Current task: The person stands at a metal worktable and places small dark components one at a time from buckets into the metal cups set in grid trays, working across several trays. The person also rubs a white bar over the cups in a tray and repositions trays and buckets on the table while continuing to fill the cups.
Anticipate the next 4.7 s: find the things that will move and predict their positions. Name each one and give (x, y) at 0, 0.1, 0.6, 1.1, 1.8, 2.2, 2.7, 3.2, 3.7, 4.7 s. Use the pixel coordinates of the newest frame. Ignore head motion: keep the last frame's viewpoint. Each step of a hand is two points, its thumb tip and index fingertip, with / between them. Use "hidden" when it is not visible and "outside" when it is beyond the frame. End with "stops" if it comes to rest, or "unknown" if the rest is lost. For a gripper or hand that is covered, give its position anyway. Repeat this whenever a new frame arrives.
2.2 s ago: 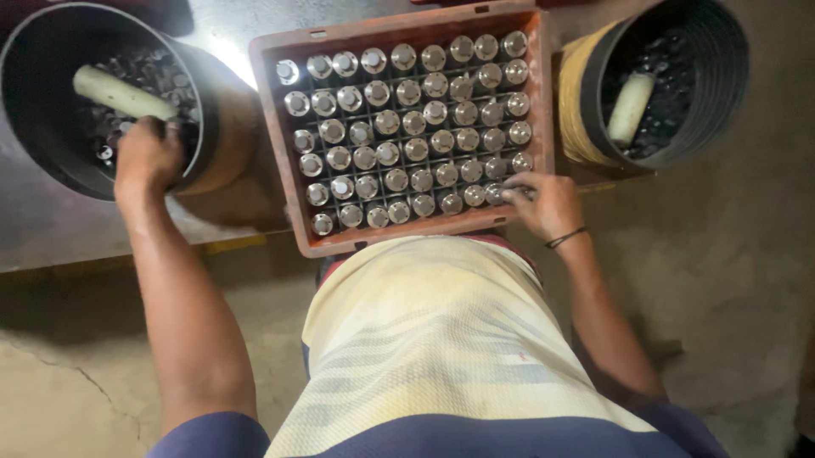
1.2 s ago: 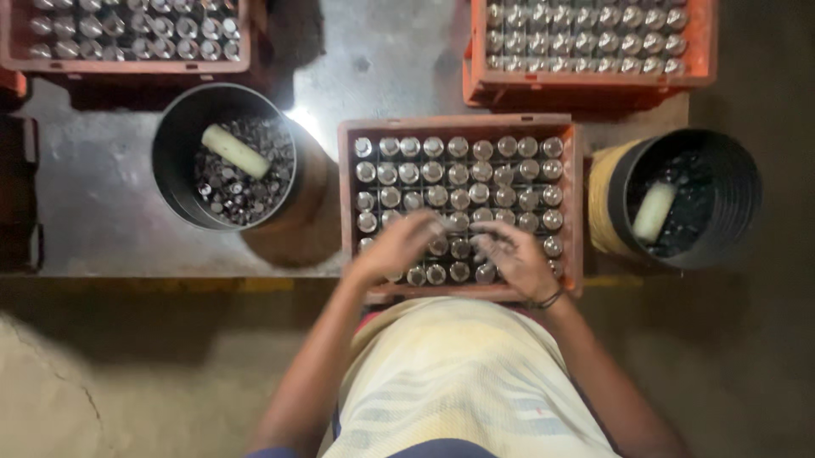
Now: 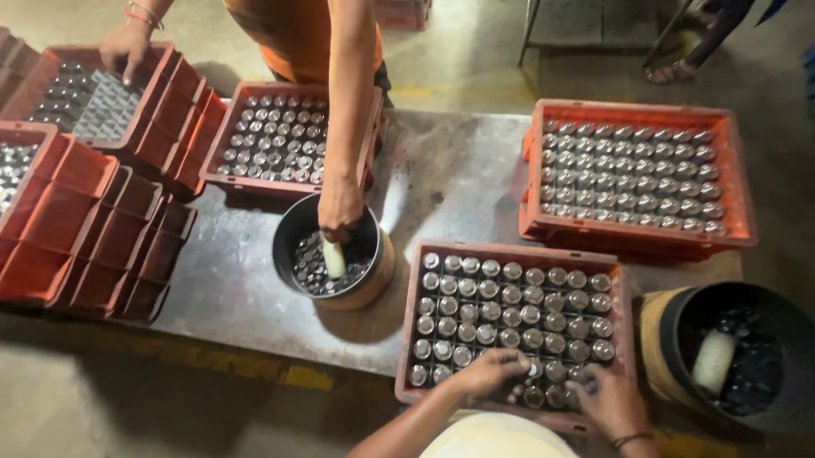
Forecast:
left hand: (526, 365)/(530, 373) (531, 372)/(536, 377) (539, 377)/(535, 388) (528, 377)/(536, 375) (532, 370)/(534, 377) (533, 365)/(535, 376) (532, 363)/(536, 372) (528, 372)/(534, 368) stops
right hand: (567, 385)/(575, 377) (550, 383)/(549, 367) (543, 389)/(544, 373) (598, 379)/(604, 369) (598, 375)/(604, 356) (594, 368)/(605, 346) (532, 369)/(530, 360) (604, 344)/(609, 337) (597, 370)/(602, 353) (532, 371)/(531, 361)

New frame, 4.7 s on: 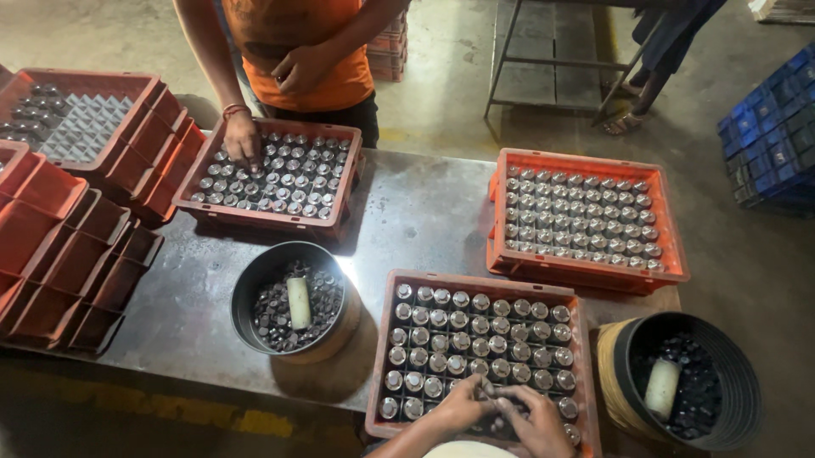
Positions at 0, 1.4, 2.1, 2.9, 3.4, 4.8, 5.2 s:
left hand: (500, 404)/(493, 395) (500, 404)/(501, 400) (545, 348)/(535, 338) (554, 320)/(546, 318) (557, 328)/(552, 322) (293, 302)/(287, 296) (364, 343)/(370, 344)
right hand: (500, 403)/(499, 393) (556, 366)/(559, 350) (570, 346)/(572, 334) (554, 375)/(557, 364) (552, 390)/(562, 362) (565, 394)/(572, 385) (515, 417)/(518, 402)

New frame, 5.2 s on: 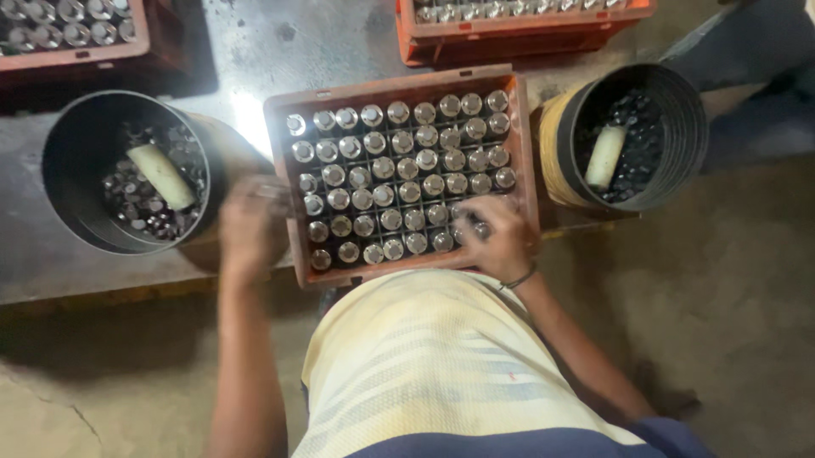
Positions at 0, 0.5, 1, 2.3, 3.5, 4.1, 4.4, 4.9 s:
white cylindrical bar: (605, 156) (605, 156) (605, 156) (605, 156) (551, 238) (513, 226) (527, 209) (527, 171)
left hand: (270, 192)/(280, 190) (427, 244)/(428, 248) (189, 189)/(177, 186) (299, 192)/(286, 190) (286, 179)/(279, 198) (290, 175)/(285, 196) stops
right hand: (458, 222)/(459, 207) (432, 250)/(431, 240) (517, 239)/(522, 236) (513, 220)/(519, 214) (536, 244)/(578, 227) (499, 234)/(511, 218) (520, 216)/(536, 197) (509, 183)/(536, 155)

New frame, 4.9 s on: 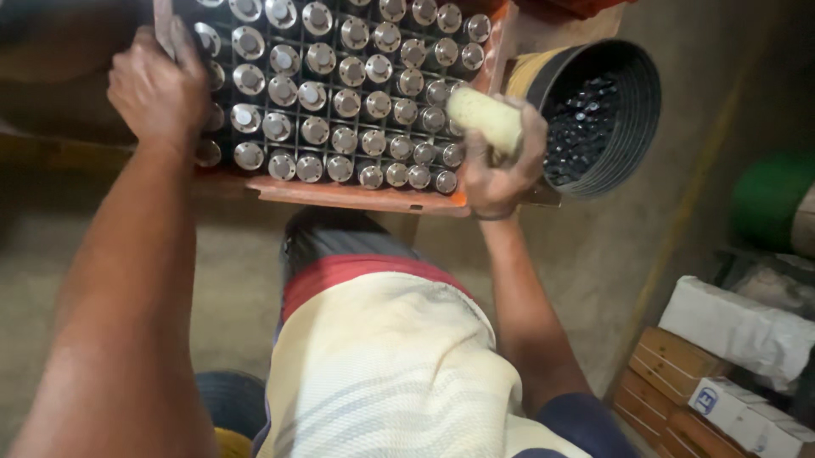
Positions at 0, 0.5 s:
right hand: (463, 128)/(503, 104) (487, 114)/(528, 77)

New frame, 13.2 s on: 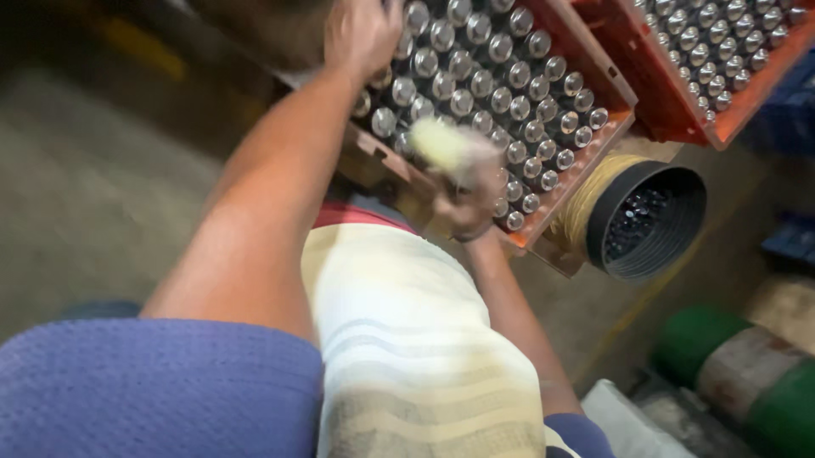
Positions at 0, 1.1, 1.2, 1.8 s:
faded red grid tray of metal cups: (474, 112) (487, 95) stops
white cylindrical bar: (444, 148) (426, 153) (436, 146) (419, 88)
left hand: outside/(381, 10) outside/(391, 8) outside/(393, 8) outside/(402, 2)
right hand: (434, 171)/(456, 140) (416, 147)/(434, 134) (425, 149)/(443, 134) (413, 89)/(431, 64)

